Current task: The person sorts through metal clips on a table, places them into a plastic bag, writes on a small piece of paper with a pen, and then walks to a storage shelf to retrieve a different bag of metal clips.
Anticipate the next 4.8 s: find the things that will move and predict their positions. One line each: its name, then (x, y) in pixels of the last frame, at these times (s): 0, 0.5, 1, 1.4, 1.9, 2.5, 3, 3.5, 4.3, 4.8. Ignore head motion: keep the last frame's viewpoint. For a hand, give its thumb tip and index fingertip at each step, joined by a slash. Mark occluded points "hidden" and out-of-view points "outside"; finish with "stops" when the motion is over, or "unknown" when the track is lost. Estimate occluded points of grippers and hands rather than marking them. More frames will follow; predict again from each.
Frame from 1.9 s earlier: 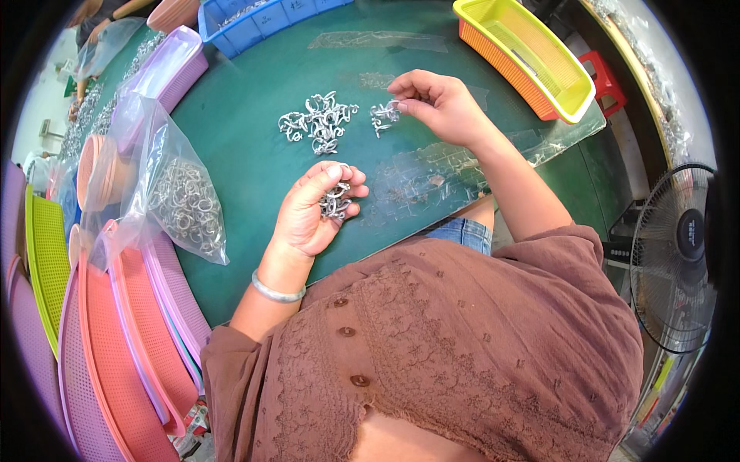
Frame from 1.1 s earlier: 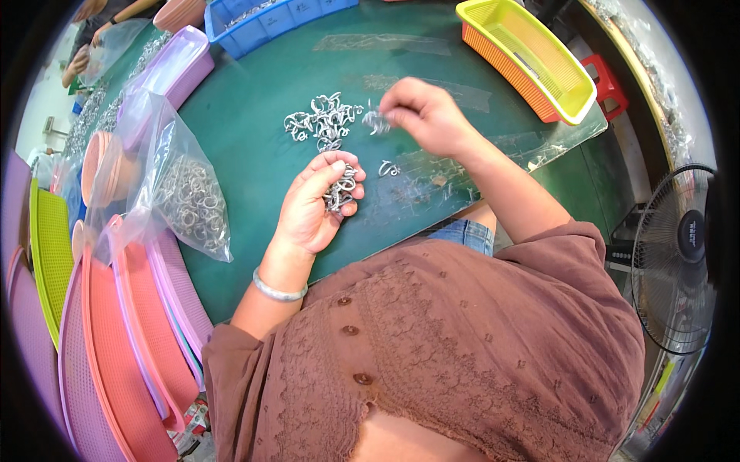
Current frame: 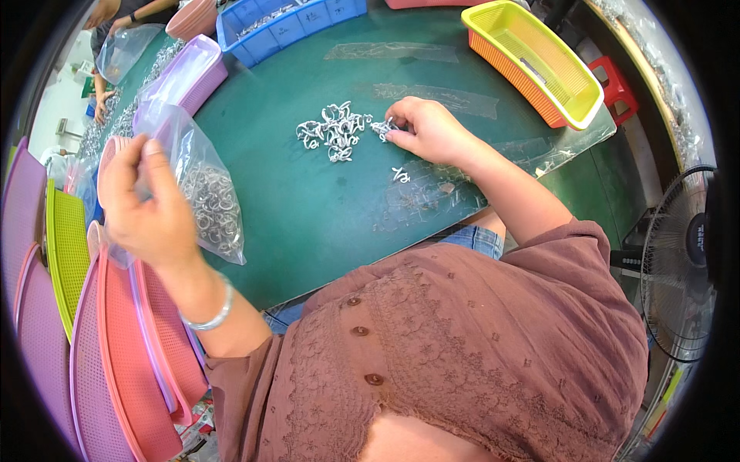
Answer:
bunch of silver metal clips: (383, 129) (358, 157) (350, 174) (348, 173) (356, 171) (351, 168) (348, 165) (337, 170) (338, 176) (338, 177)
left hand: (169, 143)/(155, 136) (361, 172)/(359, 150) (352, 181)/(345, 152) (348, 187)/(339, 177) (340, 181)/(346, 180) (343, 186)/(335, 177) (340, 179)/(335, 161) (338, 186)/(321, 172) (346, 191)/(322, 155) (344, 190)/(320, 153)
right hand: (391, 140)/(388, 118) (389, 142)/(381, 135) (374, 159)/(366, 149) (370, 162)/(368, 158) (367, 152)/(366, 155) (371, 168)/(366, 153) (369, 171)/(356, 154) (358, 181)/(345, 159) (365, 181)/(355, 168) (361, 188)/(341, 153)

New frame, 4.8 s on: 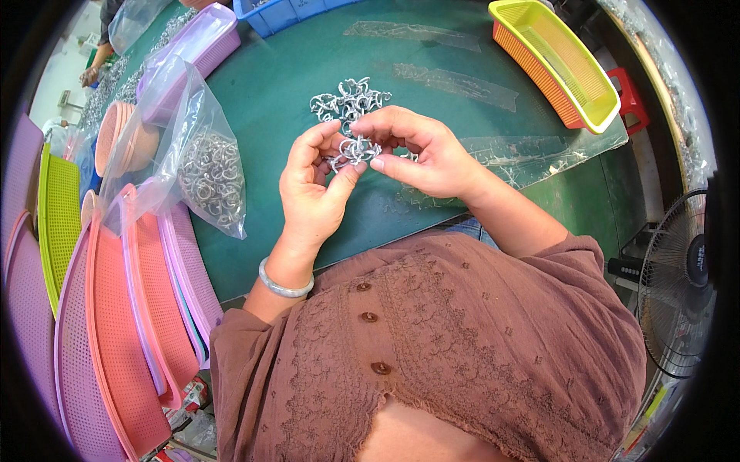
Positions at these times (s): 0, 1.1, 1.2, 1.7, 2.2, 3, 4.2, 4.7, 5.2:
bunch of silver metal clips: (355, 151) (357, 150) (356, 150) (359, 147) (366, 142) (366, 138) (364, 134) (362, 137) (335, 168)
left hand: (359, 166)/(338, 124) (359, 164)/(341, 123) (359, 164)/(341, 123) (365, 168)/(345, 124) (350, 156)/(350, 131) (335, 148)/(349, 135) (334, 139)/(353, 129) (338, 142)/(354, 130) (320, 144)/(344, 144)
right hand: (379, 165)/(361, 126) (376, 154)/(378, 142) (375, 160)/(380, 144) (374, 155)/(381, 142) (384, 130)/(379, 128) (385, 126)/(377, 121) (384, 127)/(367, 120) (372, 125)/(361, 123) (408, 127)/(391, 117)

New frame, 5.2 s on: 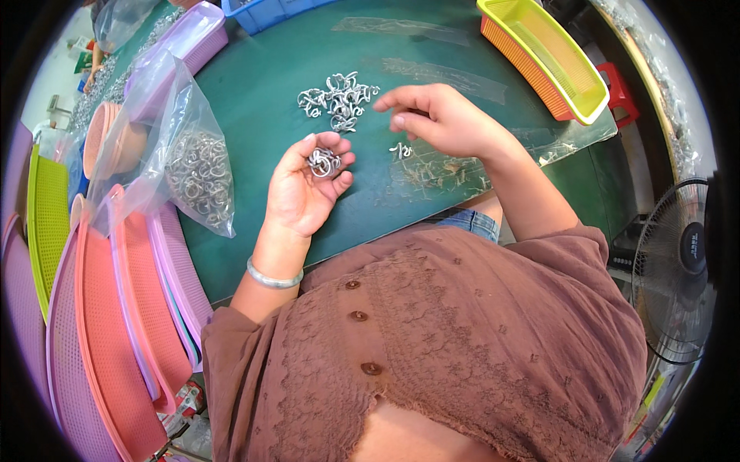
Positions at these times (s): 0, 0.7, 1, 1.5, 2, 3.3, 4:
bunch of silver metal clips: (324, 163) (342, 190) (348, 192) (338, 187) (326, 189) (331, 189) (316, 179)
silver metal clip: (400, 150) (391, 149) (382, 153) hidden hidden hidden hidden
small tangle of metal clips: hidden hidden hidden (342, 123) (356, 136) (340, 149) (354, 148)
left hand: (308, 139)/(332, 138) (346, 157)/(359, 156) (347, 152)/(369, 159) (333, 155)/(345, 156) (327, 151)/(338, 149) (330, 156)/(338, 142) (306, 154)/(318, 144)
right hand: (397, 120)/(379, 111) (397, 147)/(390, 144) (392, 149)/(383, 144) (363, 128)/(353, 116) (373, 132)/(373, 133) (361, 149)/(355, 144) (366, 150)/(364, 143)

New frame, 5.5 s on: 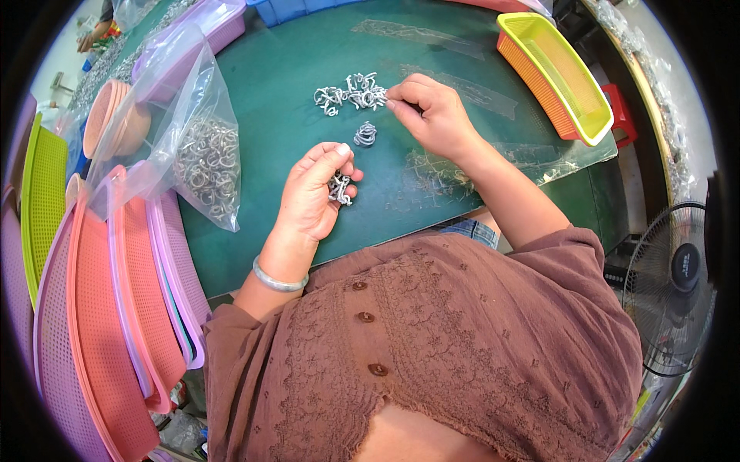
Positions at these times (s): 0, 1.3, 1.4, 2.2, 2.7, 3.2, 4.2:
small tangle of metal clips: (365, 134) (365, 134) (367, 134) (365, 139) (366, 148) (365, 147) (360, 151)
left hand: (338, 147)/(349, 149) (323, 147)/(341, 143) (318, 146)/(337, 133) (352, 153)/(351, 151) (356, 157)/(355, 156) (352, 157)/(355, 153) (337, 145)/(350, 155)
right hand: (390, 107)/(390, 101) (377, 123)/(368, 107) (378, 139)/(369, 115) (376, 151)/(372, 133) (382, 140)/(375, 137) (385, 148)/(381, 138) (374, 142)/(371, 139)

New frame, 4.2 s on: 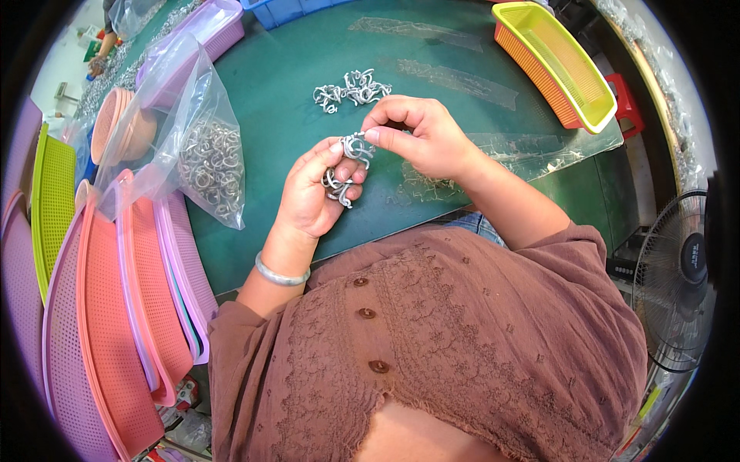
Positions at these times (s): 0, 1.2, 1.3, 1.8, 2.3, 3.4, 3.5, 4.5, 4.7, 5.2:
bunch of silver metal clips: (336, 188) (338, 175) (341, 171) (341, 173) (347, 169) (335, 166) (334, 164) (338, 167) (341, 166) (350, 153)
small tangle of metal clips: (357, 147) (348, 171) hidden hidden hidden hidden hidden hidden hidden hidden
small tangle of metal clips: hidden hidden hidden hidden hidden (374, 94) (373, 102) (372, 96) (373, 93) (360, 109)
left hand: (335, 141)/(349, 151) (322, 135)/(353, 137) (320, 136)/(353, 137) (336, 148)/(345, 137) (340, 136)/(353, 135) (318, 142)/(336, 129) (319, 140)/(336, 129) (329, 133)/(344, 131) (334, 130)/(349, 127) (349, 117)/(357, 117)
right hand: (371, 137)/(368, 135) (360, 168)/(349, 166) (371, 147)/(367, 150) (391, 100)/(390, 94) (378, 139)/(372, 129) (392, 92)/(386, 87) (389, 96)/(383, 92) (391, 84)/(383, 85) (393, 84)/(386, 85) (378, 94)/(377, 101)

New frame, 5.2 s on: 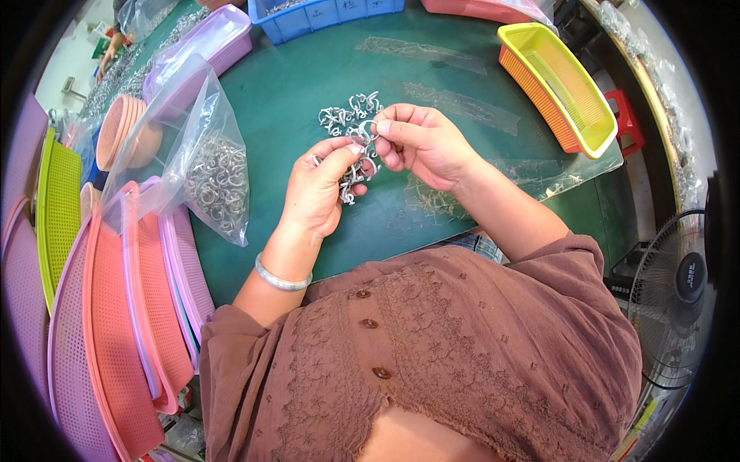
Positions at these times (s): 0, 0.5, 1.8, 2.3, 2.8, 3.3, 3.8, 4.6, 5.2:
bunch of silver metal clips: (353, 178) (346, 182) (351, 198) (359, 203) (348, 201) (350, 196) (316, 194) (333, 199) (141, 126)
left hand: (354, 143)/(361, 142) (341, 145)/(354, 154) (336, 164)/(364, 166) (337, 169)/(369, 174) (334, 173)/(351, 176) (329, 163)/(360, 165) (296, 166)/(317, 163) (308, 166)/(334, 161) (161, 121)/(146, 115)
right hand: (383, 121)/(381, 128) (379, 128)/(384, 141) (398, 122)/(397, 128) (384, 134)/(380, 134) (374, 149)/(379, 153) (360, 174)/(360, 176) (358, 134)/(356, 131) (356, 153)/(341, 140) (362, 106)/(355, 91)

